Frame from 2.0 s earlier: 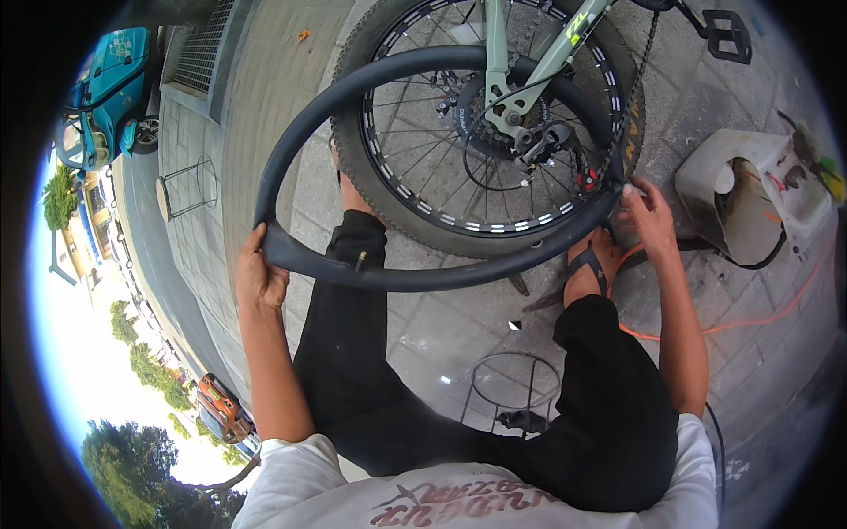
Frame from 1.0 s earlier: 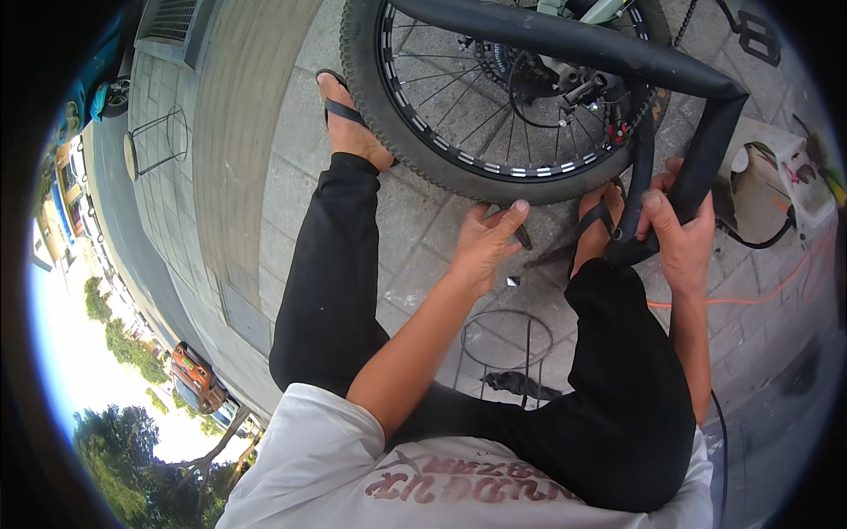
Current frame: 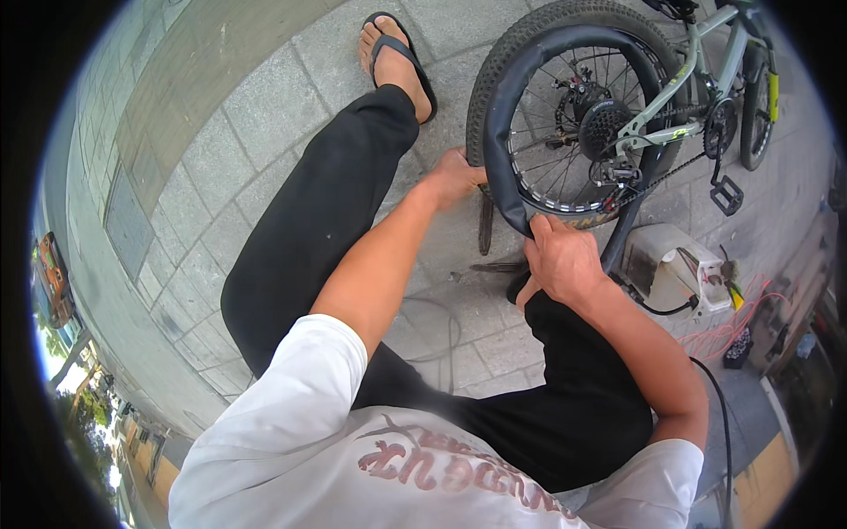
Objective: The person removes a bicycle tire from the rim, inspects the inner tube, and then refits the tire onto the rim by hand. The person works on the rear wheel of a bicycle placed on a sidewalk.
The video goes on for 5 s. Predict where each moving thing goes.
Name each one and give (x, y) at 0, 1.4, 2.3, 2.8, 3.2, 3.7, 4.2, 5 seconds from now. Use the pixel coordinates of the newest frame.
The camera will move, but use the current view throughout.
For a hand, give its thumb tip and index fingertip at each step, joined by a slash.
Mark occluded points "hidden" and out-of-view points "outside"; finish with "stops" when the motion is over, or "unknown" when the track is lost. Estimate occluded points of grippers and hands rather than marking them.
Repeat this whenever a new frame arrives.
black rubber inner tube: (500, 165) (519, 167) (520, 174) (519, 176) (514, 188) (501, 195) (489, 185) (477, 195)
bicycle rear wheel with knobby tire: (582, 119) (605, 130) (605, 129) (603, 127) (602, 128) (582, 117) (590, 115) (569, 103)
left hand: (502, 174)/(497, 164) (513, 181)/(526, 168) (509, 180)/(522, 168) (509, 183)/(520, 171) (516, 185)/(523, 173) (495, 177)/(479, 150) (466, 150)/(504, 104) (465, 168)/(500, 140)
right hand: (532, 239)/(539, 234) (519, 183)/(529, 181) (517, 182)/(529, 183) (517, 185)/(531, 188) (519, 204)/(536, 208) (526, 349)/(535, 313) (507, 423)/(514, 400) (527, 447)/(534, 422)

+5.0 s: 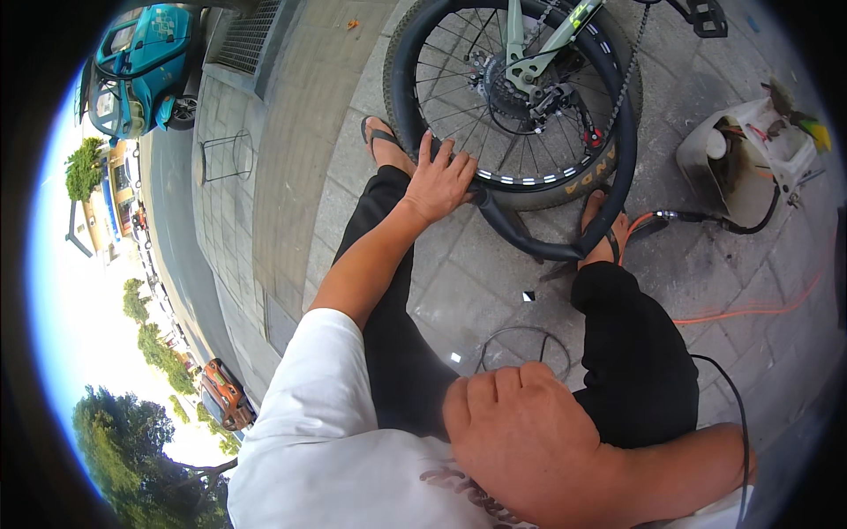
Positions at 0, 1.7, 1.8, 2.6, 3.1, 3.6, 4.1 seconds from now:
black rubber inner tube: (492, 212) (514, 216) (511, 221) (530, 184) (530, 177) (521, 175) (523, 169)
left hand: (472, 195)/(477, 158) (483, 196)/(475, 196) (483, 190)/(483, 193) (484, 200)/(486, 196) (482, 204)/(486, 204) (492, 184)/(491, 194) (476, 186)/(472, 193)
right hand: (471, 430)/(478, 401) (567, 232)/(570, 260) (550, 248)/(558, 266) (554, 219)/(554, 168) (542, 228)/(541, 203) (522, 229)/(523, 216) (588, 206)/(591, 172)

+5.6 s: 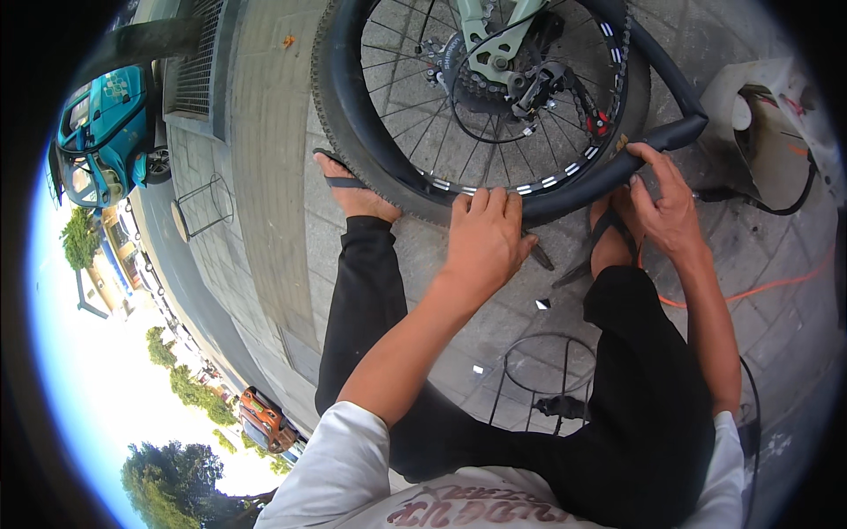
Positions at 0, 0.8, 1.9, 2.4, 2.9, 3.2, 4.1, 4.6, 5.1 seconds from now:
black rubber inner tube: (562, 198) (563, 183) (550, 200) (539, 188) (560, 195) (578, 177) (560, 182) (556, 183) (579, 177)
left hand: (529, 233)/(514, 196) (498, 205)/(468, 198) (497, 248)/(488, 229) (507, 238)/(502, 208) (517, 233)/(504, 199) (520, 241)/(511, 216) (494, 249)/(490, 231) (518, 239)/(494, 192) (524, 248)/(514, 206)
right hand: (635, 178)/(635, 147) (602, 190)/(594, 155) (559, 204)/(557, 193) (577, 232)/(561, 188) (616, 180)/(614, 163) (625, 159)/(623, 133) (573, 212)/(558, 189) (554, 251)/(539, 227) (623, 168)/(623, 133)

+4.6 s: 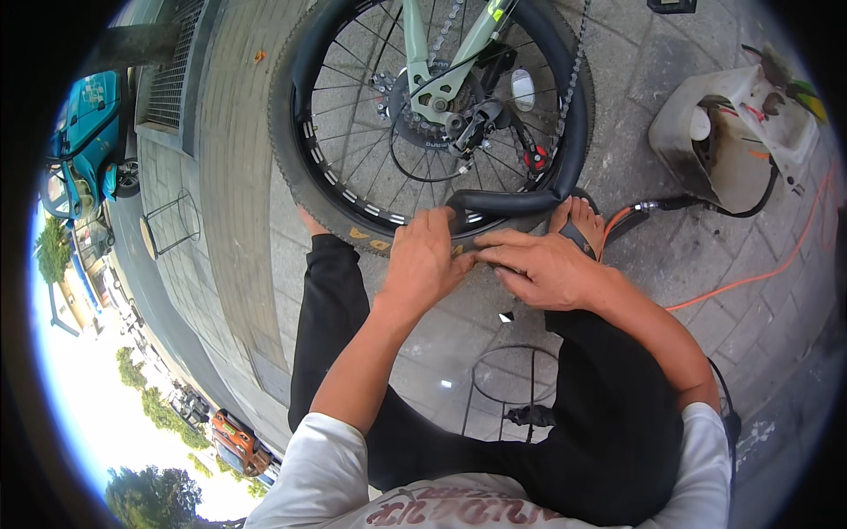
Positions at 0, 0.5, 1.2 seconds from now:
black rubber inner tube: (510, 202) (531, 196) (510, 209)
left hand: (474, 258)/(449, 213) (479, 265)/(469, 225) (444, 272)/(456, 241)
right hand: (507, 267)/(493, 246) (574, 185)/(576, 152) (558, 224)/(534, 189)

